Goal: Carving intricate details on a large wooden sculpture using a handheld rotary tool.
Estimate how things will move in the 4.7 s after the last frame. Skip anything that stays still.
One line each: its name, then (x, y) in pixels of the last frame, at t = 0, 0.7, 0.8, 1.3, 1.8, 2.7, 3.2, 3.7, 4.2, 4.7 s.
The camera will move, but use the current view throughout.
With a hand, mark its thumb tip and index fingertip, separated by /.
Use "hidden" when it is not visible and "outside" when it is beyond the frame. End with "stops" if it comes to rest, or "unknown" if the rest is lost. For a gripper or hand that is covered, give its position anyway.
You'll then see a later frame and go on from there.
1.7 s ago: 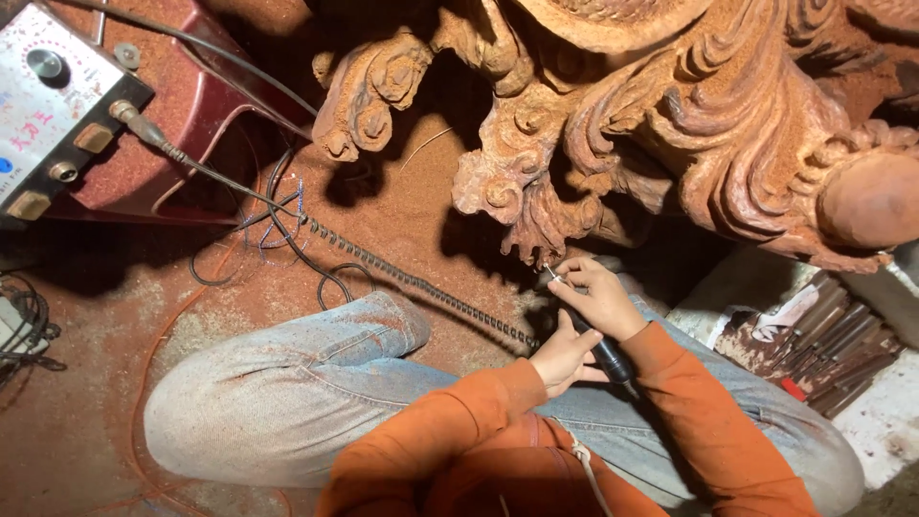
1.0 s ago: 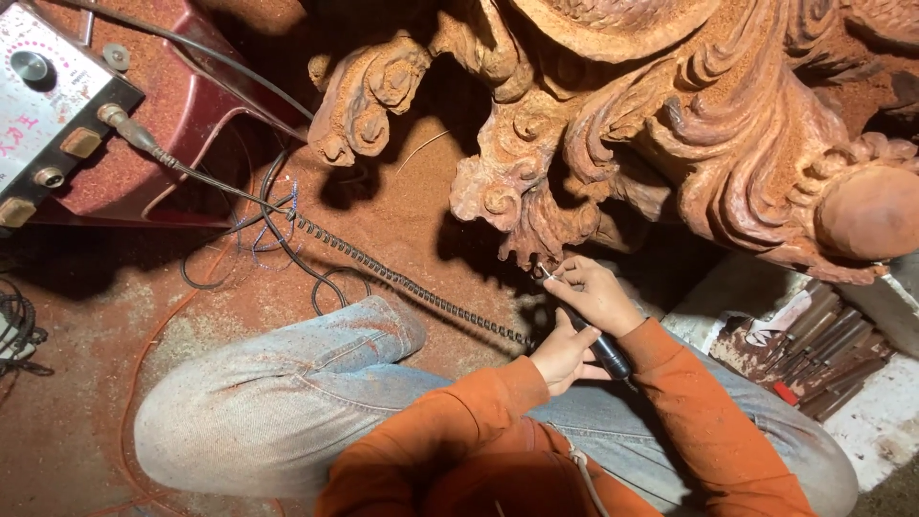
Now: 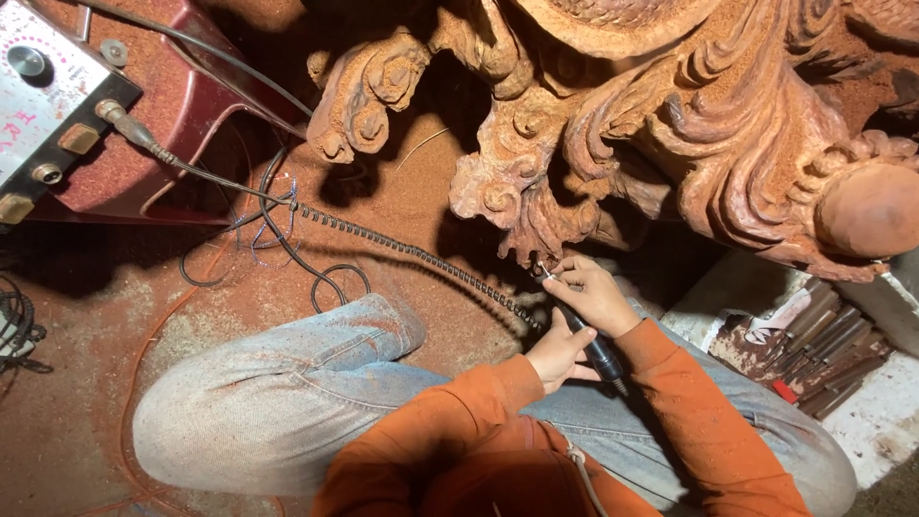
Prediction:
black handheld rotary tool: (587, 335) (567, 336) (563, 331) (565, 320) (567, 315) (570, 317) (570, 316) (572, 314) (572, 315) (577, 322)
left hand: (591, 330)/(573, 307) (575, 333)/(563, 315) (572, 329)/(561, 311) (569, 326)/(548, 292) (571, 323)/(546, 286) (575, 323)/(555, 284) (575, 321)/(556, 283) (578, 318)/(557, 281) (582, 318)/(561, 283) (582, 324)/(559, 289)
right hand: (545, 286)/(566, 302) (549, 287)/(562, 303) (548, 282)/(560, 298) (546, 275)/(562, 287) (548, 273)/(561, 283) (546, 272)/(560, 281) (544, 271)/(558, 280) (544, 268)/(559, 279) (543, 268)/(561, 282) (553, 264)/(563, 284)

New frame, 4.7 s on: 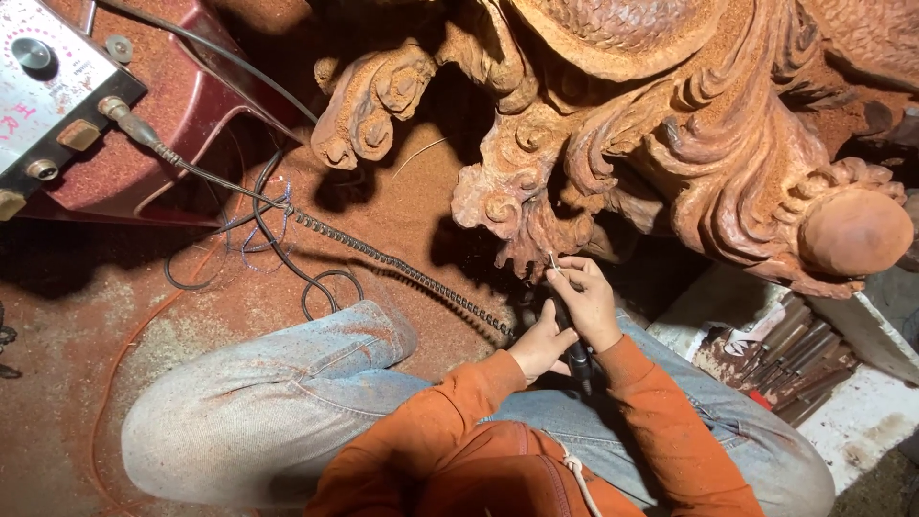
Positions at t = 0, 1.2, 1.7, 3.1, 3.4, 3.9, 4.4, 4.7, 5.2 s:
black handheld rotary tool: (570, 332) (558, 331) (538, 324) (527, 310) (525, 311) (529, 312) (579, 335) stops
left hand: (574, 334)/(551, 299) (567, 335)/(545, 299) (546, 331)/(528, 302) (528, 312)/(527, 310) (525, 309)/(523, 308) (533, 317)/(531, 307) (589, 335)/(582, 317) stops

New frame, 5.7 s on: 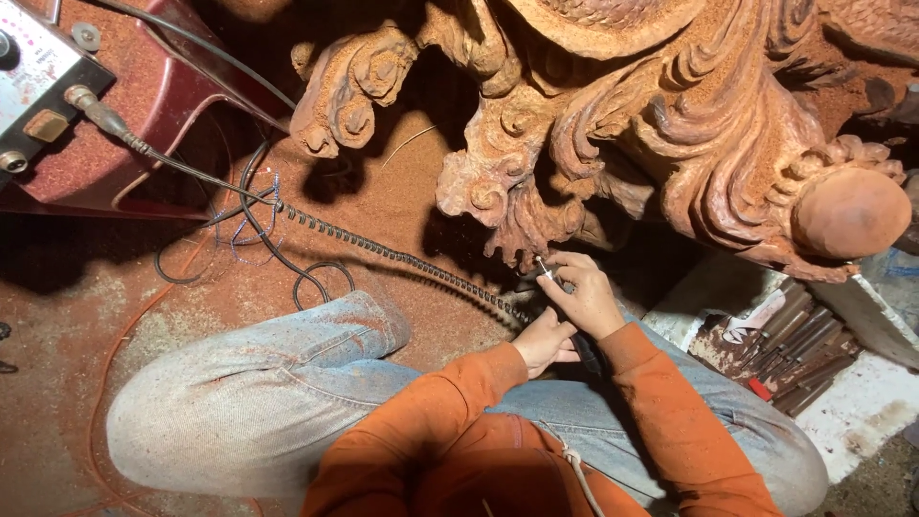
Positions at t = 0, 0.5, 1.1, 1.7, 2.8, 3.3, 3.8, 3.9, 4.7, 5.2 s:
black handheld rotary tool: (573, 323) (571, 324) (565, 330) (562, 329) (569, 328) (580, 344) (570, 339) (572, 342) (564, 354) (565, 355)
left hand: (579, 324)/(574, 307) (578, 325)/(574, 307) (571, 327)/(567, 314) (568, 323)/(560, 310) (572, 325)/(570, 316) (584, 342)/(581, 332) (575, 342)/(574, 329) (576, 342)/(575, 331) (568, 353)/(561, 326) (566, 352)/(563, 332)

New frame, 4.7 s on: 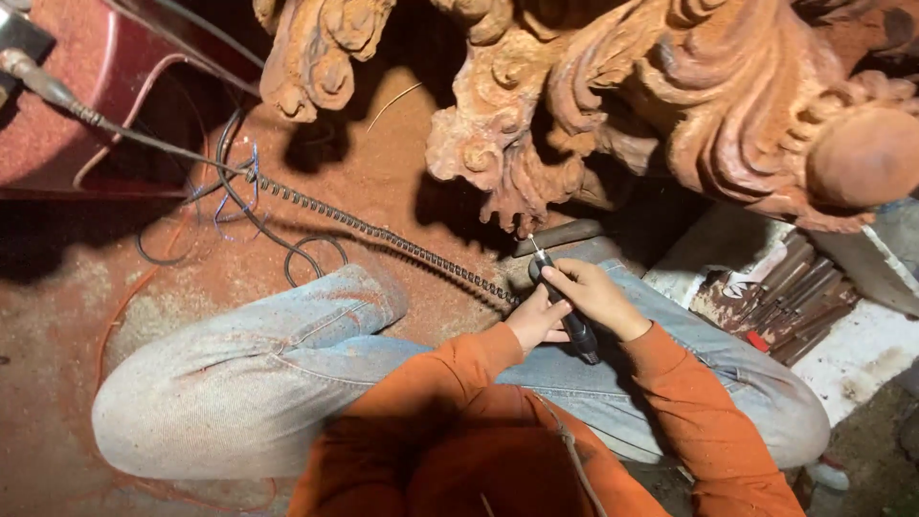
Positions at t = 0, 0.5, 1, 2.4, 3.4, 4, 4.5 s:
black handheld rotary tool: (564, 306) (564, 306) (558, 310) (484, 207) (481, 211) (479, 214) (487, 235)
left hand: (568, 305)/(561, 281) (566, 305)/(563, 286) (558, 301)/(557, 288) (486, 222)/(484, 176) (478, 225)/(470, 184) (478, 230)/(468, 188) (487, 249)/(479, 206)
right hand: (547, 272)/(555, 290) (534, 259)/(551, 281) (528, 257)/(543, 278) (496, 155)/(480, 187) (487, 158)/(477, 192) (482, 168)/(471, 200) (491, 192)/(478, 219)

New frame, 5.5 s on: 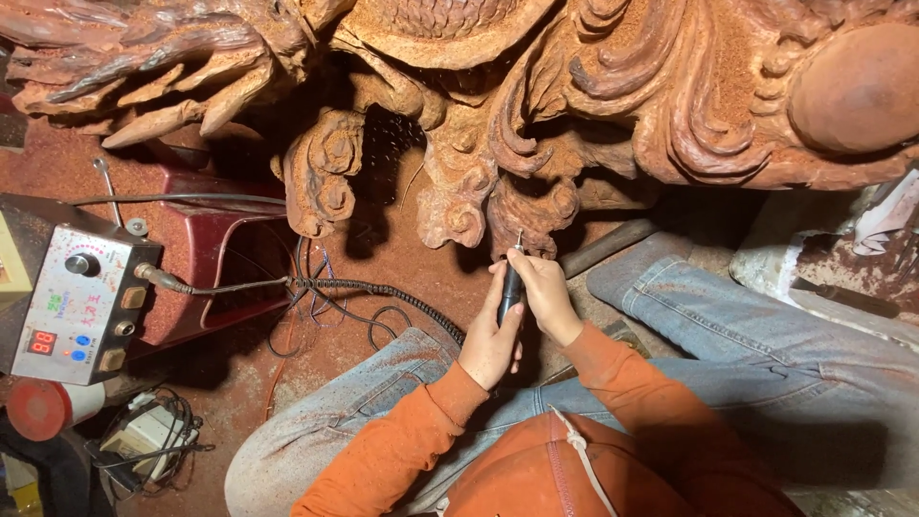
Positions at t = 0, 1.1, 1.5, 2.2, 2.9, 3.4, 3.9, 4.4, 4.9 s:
black handheld rotary tool: (510, 294) (508, 292) (527, 303) (541, 301) (552, 301) (548, 303) (562, 291) stops
left hand: (515, 307)/(499, 266) (514, 304)/(495, 265) (531, 316)/(515, 277) (548, 313)/(528, 276) (563, 312)/(536, 278) (555, 315)/(533, 277) (564, 302)/(550, 266) (558, 306)/(541, 269) (563, 303)/(544, 271)
right hand: (503, 247)/(497, 276) (498, 248)/(497, 278) (521, 259)/(513, 280) (534, 259)/(524, 276) (542, 261)/(532, 277) (540, 262)/(532, 280) (558, 248)/(554, 275) (547, 254)/(548, 285) (552, 250)/(545, 276)

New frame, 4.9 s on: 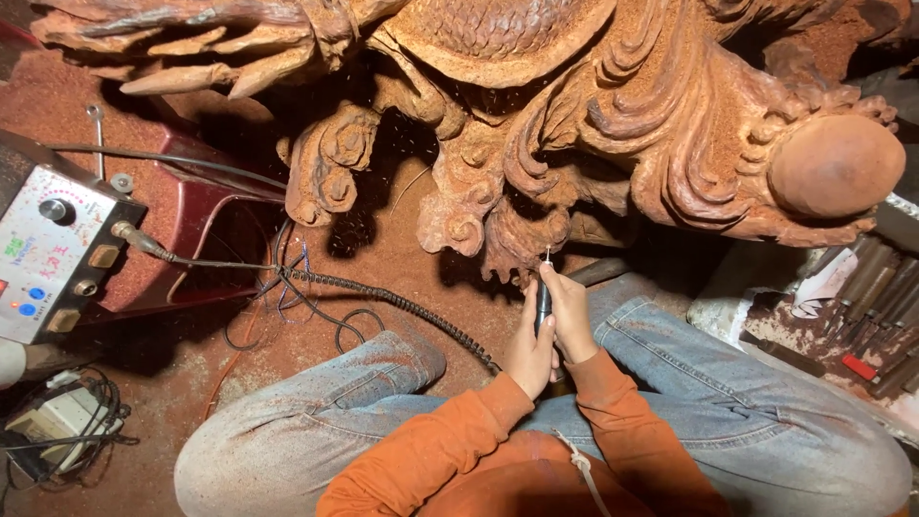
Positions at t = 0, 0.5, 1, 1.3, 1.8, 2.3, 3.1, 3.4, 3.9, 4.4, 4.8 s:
black handheld rotary tool: (543, 306) (531, 302) (532, 296) (530, 297) (525, 292) (538, 295) (529, 288) (525, 280) (524, 281) (528, 274) (525, 273)
left hand: (547, 319)/(531, 287) (536, 314)/(517, 282) (537, 308)/(522, 275) (535, 305)/(520, 274) (530, 302)/(511, 270) (539, 305)/(523, 274) (534, 298)/(516, 267) (530, 288)/(509, 258) (531, 289)/(510, 261) (532, 276)/(510, 250) (530, 277)/(509, 252)
right hand: (542, 268)/(531, 292) (525, 264)/(518, 289) (523, 261)/(527, 292) (520, 259)/(524, 289) (510, 257)/(517, 290) (531, 260)/(534, 287) (520, 251)/(524, 279) (513, 243)/(521, 275) (512, 243)/(519, 272) (512, 237)/(518, 259) (510, 238)/(518, 261)

